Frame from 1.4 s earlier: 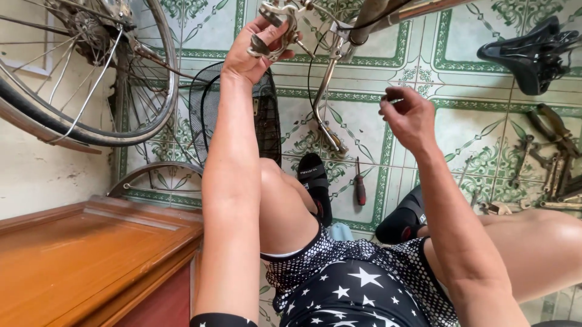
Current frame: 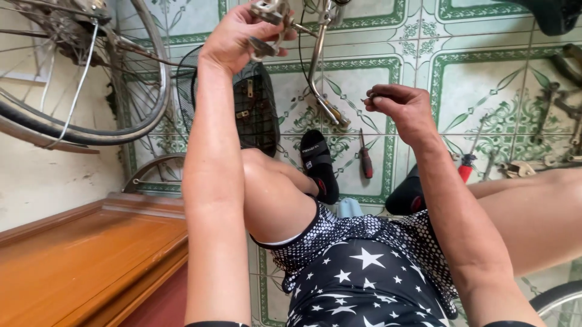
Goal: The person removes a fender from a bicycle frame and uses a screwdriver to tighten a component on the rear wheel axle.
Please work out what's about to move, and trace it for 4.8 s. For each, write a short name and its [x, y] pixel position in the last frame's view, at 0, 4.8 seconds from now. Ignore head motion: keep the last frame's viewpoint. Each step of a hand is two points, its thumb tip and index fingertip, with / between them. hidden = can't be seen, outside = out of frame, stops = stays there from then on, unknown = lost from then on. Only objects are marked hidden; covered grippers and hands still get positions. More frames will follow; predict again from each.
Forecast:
black wire bicycle basket: [241, 104] [285, 113]
right hand: [377, 99]/[372, 89] [261, 121]/[262, 117]

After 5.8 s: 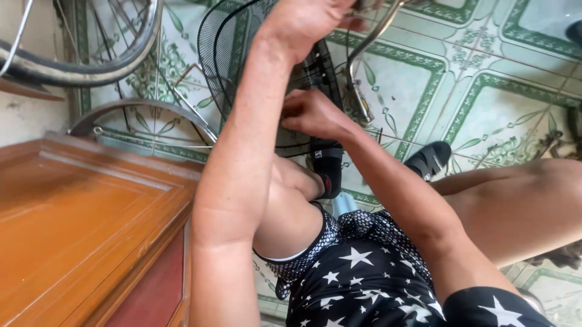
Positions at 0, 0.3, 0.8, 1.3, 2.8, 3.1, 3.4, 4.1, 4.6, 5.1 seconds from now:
right hand: [288, 121]/[282, 109] [440, 38]/[454, 20] [453, 10]/outside [455, 9]/outside [467, 16]/[466, 39] unknown

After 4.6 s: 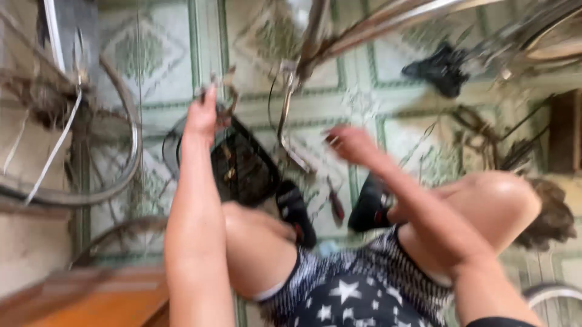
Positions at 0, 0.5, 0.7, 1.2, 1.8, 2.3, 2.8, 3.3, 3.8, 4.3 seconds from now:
metal brake caliper: [222, 95] [234, 67] [287, 54] [279, 96] [210, 62] stops
silver bicycle with chain guard: [382, 23] [382, 23] [382, 23] [382, 23] [382, 23] [382, 23] [290, 45] outside [342, 7] [311, 10]
left hand: [211, 84]/[221, 90] [235, 60]/[235, 69] [282, 74]/[275, 71] [292, 121]/[286, 116] [273, 86]/[231, 59] unknown
right hand: [330, 141]/[323, 129] [444, 127]/[445, 112] [446, 129]/[445, 113] [421, 133]/[419, 122] [448, 128]/[449, 102] [438, 115]/[439, 98] [489, 67]/[488, 68] [508, 5]/outside unknown

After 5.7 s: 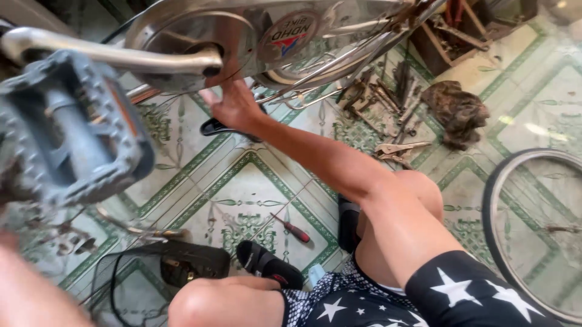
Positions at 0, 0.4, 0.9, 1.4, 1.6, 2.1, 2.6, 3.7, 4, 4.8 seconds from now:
silver bicycle with chain guard: [236, 50] [198, 59] [167, 91] [187, 108] [188, 108] [211, 39] [202, 105] [226, 21] [221, 27] [222, 30]
left hand: [73, 228]/[78, 228] outside outside [42, 189]/[27, 144] [53, 190]/[11, 154] [175, 148]/[146, 131] [246, 138]/[219, 121] [300, 83]/[279, 59] [292, 95]/[270, 74] [275, 70]/[251, 57]
right hand: [206, 95]/[213, 81] [221, 119]/[225, 88] [302, 116]/[295, 100] [309, 127]/[298, 109] [313, 135]/[303, 117] [336, 124]/[329, 112] [372, 129]/[373, 120] [343, 162]/[343, 156] [338, 161]/[338, 158] [332, 160]/[332, 159]

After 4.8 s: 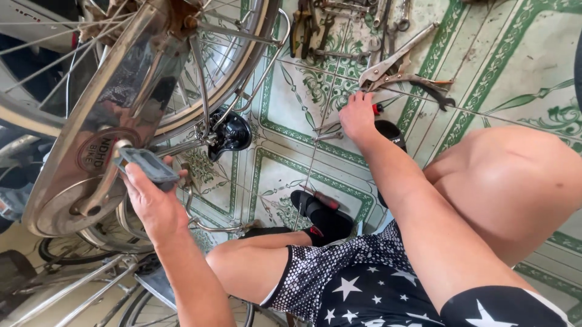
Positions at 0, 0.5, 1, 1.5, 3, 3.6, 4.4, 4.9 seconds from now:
silver bicycle with chain guard: [100, 154] [96, 144] [90, 144] [146, 163] stops
long screwdriver with bright red and black handle: [371, 110] [354, 116] [329, 103] [302, 80] [294, 82] [294, 83] [298, 90] [295, 88]
left hand: [129, 166]/[130, 152] [106, 162]/[109, 145] [135, 158]/[122, 136] [243, 156]/[214, 126] [193, 41]/[185, 32] [194, 47]/[187, 37] [199, 48]/[195, 42] [205, 43]/[201, 43]
right hand: [349, 117]/[352, 113] [350, 116]/[352, 113] [331, 110]/[337, 101] [292, 83]/[298, 88] [283, 92]/[285, 95] [283, 95]/[284, 98] [285, 91]/[288, 107] [285, 98]/[293, 109]

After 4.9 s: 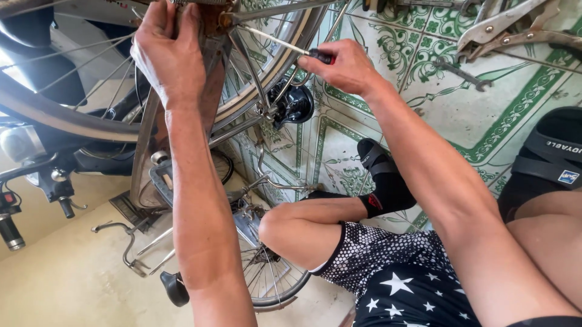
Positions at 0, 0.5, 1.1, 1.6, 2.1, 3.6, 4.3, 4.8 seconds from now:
long screwdriver with bright red and black handle: [311, 55] [313, 56] [309, 53] [308, 59] [309, 59] [313, 65] stops
left hand: [190, 5]/[185, 4] [193, 9]/[190, 12] [191, 8]/[182, 6] [199, 55]/[185, 40] [283, 39]/[297, 42] [279, 44]/[295, 49] [273, 45]/[290, 46] [272, 45]/[290, 46]
right hand: [303, 61]/[316, 71] [302, 58]/[318, 66] [302, 71]/[311, 65] [308, 71]/[305, 57] [310, 76]/[309, 56] [328, 86]/[332, 63] [327, 85]/[332, 66] [325, 85]/[325, 57]

